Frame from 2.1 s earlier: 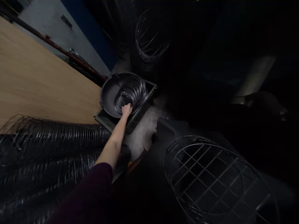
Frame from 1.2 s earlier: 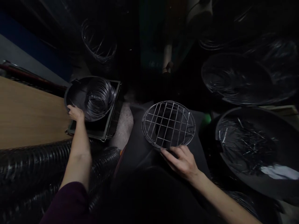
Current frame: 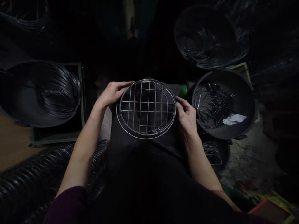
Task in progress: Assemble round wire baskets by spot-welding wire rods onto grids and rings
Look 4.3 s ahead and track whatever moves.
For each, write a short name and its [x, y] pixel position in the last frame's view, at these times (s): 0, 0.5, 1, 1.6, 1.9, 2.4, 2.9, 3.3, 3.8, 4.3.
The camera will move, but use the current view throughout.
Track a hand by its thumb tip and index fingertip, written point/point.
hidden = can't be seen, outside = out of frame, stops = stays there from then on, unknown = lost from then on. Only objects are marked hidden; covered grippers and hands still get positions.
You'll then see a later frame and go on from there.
round wire grid basket: [148, 107] [148, 105] [150, 105] [147, 107] [147, 107] [148, 107] [148, 107] [149, 105] [149, 106] [149, 86]
left hand: [133, 87]/[135, 81] [132, 90]/[135, 83] [133, 89]/[134, 86] [128, 87]/[129, 82] [129, 89]/[130, 82] [134, 89]/[136, 82] [134, 90]/[135, 84] [134, 88]/[135, 82] [136, 87]/[135, 69] [140, 101]/[135, 66]
right hand: [176, 101]/[173, 96] [171, 110]/[170, 102] [168, 123]/[169, 114] [155, 130]/[166, 114] [175, 115]/[174, 106] [168, 115]/[170, 105] [157, 132]/[168, 111] [145, 132]/[169, 112] [202, 102]/[202, 102] [203, 97]/[203, 97]

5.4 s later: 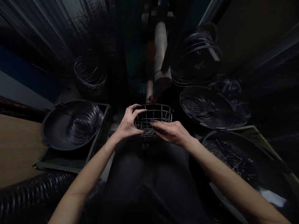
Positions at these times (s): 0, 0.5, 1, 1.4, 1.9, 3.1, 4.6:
round wire grid basket: [153, 119] [153, 114] [151, 116] [150, 112] [150, 108] [145, 119] [151, 119]
short wire rod: [153, 116] [153, 109] hidden hidden hidden hidden hidden
short wire rod: hidden hidden hidden hidden hidden [205, 155] [152, 114]
left hand: [143, 130]/[146, 111] [145, 123]/[146, 104] [145, 121]/[145, 103] [146, 116]/[145, 97] [147, 108]/[145, 90] [139, 129]/[126, 104] [144, 127]/[144, 110]
right hand: [155, 130]/[149, 124] [155, 122]/[149, 117] [160, 119]/[159, 117] [160, 112]/[160, 111] [159, 103]/[161, 103] [207, 157]/[207, 159] [154, 126]/[149, 120]

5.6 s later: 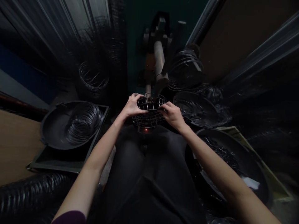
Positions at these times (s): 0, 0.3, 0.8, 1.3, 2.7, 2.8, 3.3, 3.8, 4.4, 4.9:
round wire grid basket: [150, 111] [149, 110] [150, 106] [147, 111] [153, 118] [153, 116] [152, 113] [152, 109] [150, 105] [147, 106]
short wire rod: hidden hidden hidden hidden [153, 115] [154, 113] [153, 107] hidden hidden hidden
left hand: [147, 112]/[146, 99] [147, 110]/[146, 97] [142, 111]/[136, 89] [136, 117]/[125, 98] [147, 126]/[148, 111] [147, 124]/[148, 109] [147, 118]/[148, 104] [147, 112]/[147, 99] [145, 108]/[141, 90] [138, 116]/[125, 98]
right hand: [159, 109]/[158, 110] [159, 107]/[158, 108] [186, 124]/[185, 122] unknown

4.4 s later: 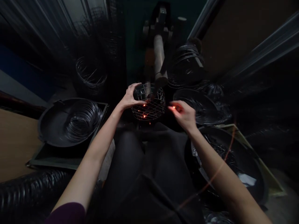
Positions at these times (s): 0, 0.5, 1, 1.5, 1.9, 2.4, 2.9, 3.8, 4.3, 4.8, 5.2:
round wire grid basket: [149, 103] [147, 104] [147, 116] [153, 118] [151, 114] [152, 111] [150, 110] [148, 105] [142, 111] [141, 116] [156, 121]
short wire rod: hidden hidden [190, 138] [152, 118] [153, 109] [153, 107] hidden hidden hidden hidden hidden
left hand: [144, 106]/[140, 87] [137, 114]/[124, 96] [141, 124]/[138, 103] [145, 126]/[148, 111] [144, 120]/[147, 106] [144, 117]/[147, 102] [145, 112]/[146, 96] [137, 112]/[128, 94] [134, 119]/[122, 96] [136, 125]/[129, 104] [149, 129]/[152, 115]

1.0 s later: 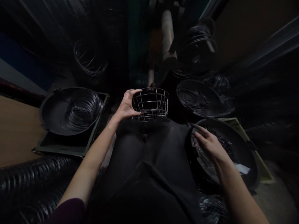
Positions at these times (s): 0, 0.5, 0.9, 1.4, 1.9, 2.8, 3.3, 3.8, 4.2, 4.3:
round wire grid basket: [150, 105] [156, 107] [154, 103] [155, 100] [153, 99] [150, 94] [145, 99] [144, 105] [159, 110] [157, 110]
short wire rod: [192, 128] [154, 107] [156, 98] [156, 95] hidden hidden hidden hidden hidden hidden
left hand: [144, 113]/[141, 91] [148, 115]/[152, 100] [146, 109]/[151, 94] [147, 106]/[151, 90] [148, 101]/[150, 84] [140, 101]/[130, 82] [137, 108]/[124, 83] [139, 113]/[131, 92] [151, 119]/[155, 104] [151, 118]/[153, 103]
right hand: [195, 133]/[191, 127] [156, 114]/[154, 108] [157, 108]/[154, 104] [157, 104]/[153, 100] [161, 96]/[160, 96] [199, 149]/[201, 151] [202, 160]/[201, 161] [204, 151]/[201, 149] [161, 117]/[160, 117] [157, 117]/[156, 111]

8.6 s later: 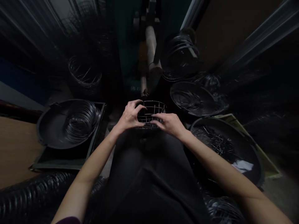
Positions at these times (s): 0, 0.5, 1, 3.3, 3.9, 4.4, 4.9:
round wire grid basket: [149, 114] [149, 109] [147, 106] [139, 103] outside outside hidden
short wire rod: [152, 114] [149, 107] [148, 100] hidden hidden hidden hidden
left hand: [144, 123]/[145, 110] [144, 118]/[144, 104] [143, 112]/[143, 98] [137, 109]/[137, 108] [59, 219]/[68, 204] outside [114, 154]/[111, 144]
right hand: [151, 121]/[150, 117] [152, 116]/[147, 113] [150, 109]/[147, 106] unknown

